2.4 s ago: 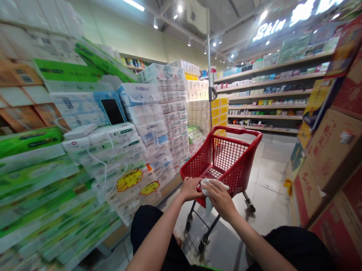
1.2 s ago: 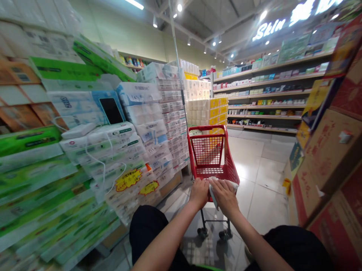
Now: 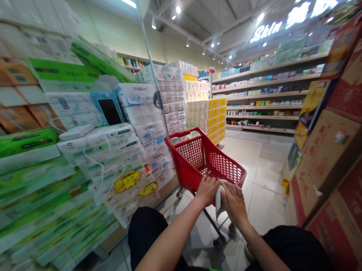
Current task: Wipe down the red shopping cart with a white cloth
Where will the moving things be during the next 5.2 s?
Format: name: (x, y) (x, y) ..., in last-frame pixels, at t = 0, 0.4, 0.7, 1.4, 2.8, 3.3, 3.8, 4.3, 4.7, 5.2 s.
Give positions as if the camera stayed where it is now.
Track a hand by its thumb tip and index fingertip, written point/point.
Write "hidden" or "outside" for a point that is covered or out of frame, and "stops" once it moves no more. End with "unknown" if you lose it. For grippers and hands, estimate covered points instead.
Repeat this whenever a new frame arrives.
red shopping cart: (204, 167) (204, 172) (205, 176) (207, 175) (208, 176) (208, 174) (206, 173) (202, 172) stops
white cloth: (222, 197) (244, 195) (249, 191) (234, 189) (223, 184) (220, 182) (227, 188) (217, 185) (183, 169) (193, 177)
left hand: (217, 191)/(220, 182) (211, 186)/(213, 177) (213, 184)/(213, 177) (220, 187)/(219, 174) (203, 178)/(204, 169) (227, 185)/(227, 170) (236, 187)/(238, 180) (215, 186)/(226, 178) (188, 169)/(190, 165) (210, 180)/(209, 172)
right hand: (223, 193)/(221, 182) (242, 185)/(238, 178) (250, 183)/(246, 177) (232, 192)/(232, 178) (210, 190)/(213, 175) (231, 186)/(225, 177) (241, 184)/(239, 181) (235, 186)/(234, 184) (230, 186)/(232, 189) (226, 185)/(229, 189)

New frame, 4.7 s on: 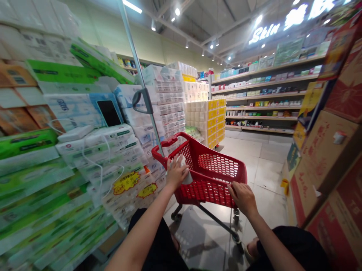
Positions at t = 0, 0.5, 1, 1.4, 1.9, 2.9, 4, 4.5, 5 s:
red shopping cart: (203, 173) (201, 174) (202, 171) (202, 171) (203, 172) (203, 173) (208, 171) (209, 169) (206, 171)
white cloth: (183, 170) (193, 178) (202, 183) (178, 164) (204, 182) (195, 178) (210, 187) (199, 181) (185, 193)
left hand: (188, 170)/(189, 166) (210, 181)/(209, 173) (206, 182)/(214, 173) (181, 169)/(187, 161) (215, 191)/(220, 180) (202, 183)/(210, 177) (217, 198)/(222, 188) (205, 186)/(211, 182) (196, 199)/(202, 188)
right hand: (229, 187)/(232, 190) (226, 186)/(229, 190) (221, 188)/(225, 189) (220, 187)/(224, 187) (222, 190)/(224, 191) (222, 193)/(224, 193) (223, 199)/(221, 196) (229, 190)/(230, 185) (211, 198)/(212, 193)

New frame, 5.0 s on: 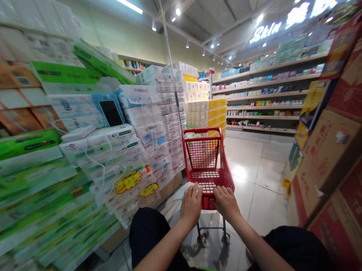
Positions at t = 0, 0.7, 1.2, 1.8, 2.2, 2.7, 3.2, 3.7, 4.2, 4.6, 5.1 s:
red shopping cart: (208, 170) (208, 170) (208, 170) (211, 171) (212, 170) (211, 171) (210, 171) (209, 172) (214, 171) (216, 171) (217, 171)
white cloth: (187, 192) (213, 207) (230, 200) (220, 204) (229, 202) (235, 204) (237, 200) (213, 213) (217, 198) (212, 198) (213, 195)
left hand: (198, 198)/(203, 187) (214, 185)/(214, 176) (206, 199)/(205, 185) (212, 201)/(210, 183) (212, 201)/(211, 184) (213, 204)/(212, 195) (205, 195)/(203, 196) (187, 184)/(188, 186) (197, 180)/(197, 181) (209, 192)/(202, 179) (209, 197)/(206, 190)
right hand: (213, 198)/(213, 192) (214, 194)/(213, 179) (228, 192)/(225, 183) (221, 199)/(215, 191) (222, 198)/(219, 189) (235, 199)/(229, 189) (234, 195)/(229, 191) (209, 206)/(203, 201) (214, 189)/(210, 185) (211, 189)/(206, 184) (207, 188)/(208, 184)

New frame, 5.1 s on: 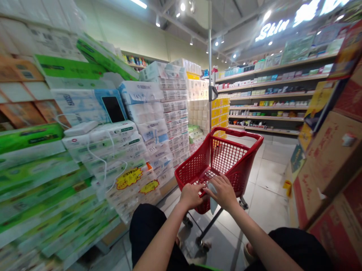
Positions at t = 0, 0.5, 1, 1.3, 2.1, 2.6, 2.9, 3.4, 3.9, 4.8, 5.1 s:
red shopping cart: (218, 170) (223, 171) (225, 173) (226, 173) (226, 173) (226, 174) (226, 173) (227, 173) (228, 173) (219, 170) (216, 170)
white cloth: (213, 194) (233, 183) (243, 180) (251, 171) (249, 178) (223, 192) (250, 173) (218, 196) (241, 178) (220, 195) (225, 203)
left hand: (209, 196)/(206, 189) (205, 192)/(200, 191) (205, 190)/(198, 191) (206, 190)/(198, 191) (208, 190)/(200, 191) (208, 190)/(200, 191) (209, 190)/(200, 190) (210, 191)/(202, 191) (218, 193)/(209, 193) (214, 207)/(209, 189) (214, 205)/(212, 191)
right hand: (208, 187)/(209, 184) (228, 173)/(226, 170) (240, 173)/(235, 167) (250, 166)/(248, 159) (244, 166)/(243, 165) (223, 187)/(218, 179) (251, 170)/(246, 161) (218, 192)/(211, 183) (241, 177)/(235, 169) (219, 200)/(213, 191) (221, 203)/(216, 194)

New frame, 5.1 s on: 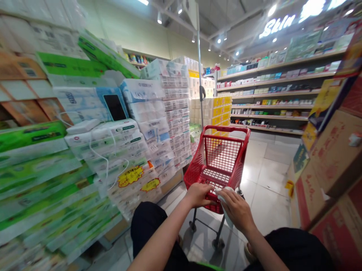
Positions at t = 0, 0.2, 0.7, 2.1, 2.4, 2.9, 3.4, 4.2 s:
red shopping cart: (217, 169) (219, 168) (219, 169) (210, 171) stops
white cloth: (226, 202) (238, 199) (224, 201) (214, 203) (217, 198) (213, 190) (206, 191) (222, 205)
left hand: (216, 204)/(214, 190) (209, 196)/(206, 189) (218, 202)/(219, 194) unknown
right hand: (222, 202)/(217, 193) (235, 198)/(230, 189) (223, 201)/(219, 187) (234, 189)/(230, 188) (245, 185)/(239, 181) (250, 182)/(248, 185) (224, 200)/(213, 190) (233, 187)/(226, 182)

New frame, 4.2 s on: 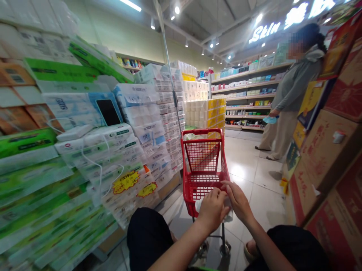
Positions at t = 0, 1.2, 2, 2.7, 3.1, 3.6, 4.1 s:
white cloth: (218, 206) (202, 200) (200, 193) (188, 182) (194, 184) (212, 208) (181, 169)
left hand: (226, 205)/(225, 195) (215, 208)/(217, 204) (211, 208)/(207, 199) (196, 188)/(195, 184) (203, 187)/(203, 188) (220, 219)/(221, 208) (181, 172)/(185, 168)
right hand: (228, 188)/(222, 183) (218, 198)/(214, 195) (220, 191)/(221, 195) (225, 190)/(229, 197) (231, 191)/(230, 196) (230, 194)/(231, 200) (231, 194)/(233, 199)

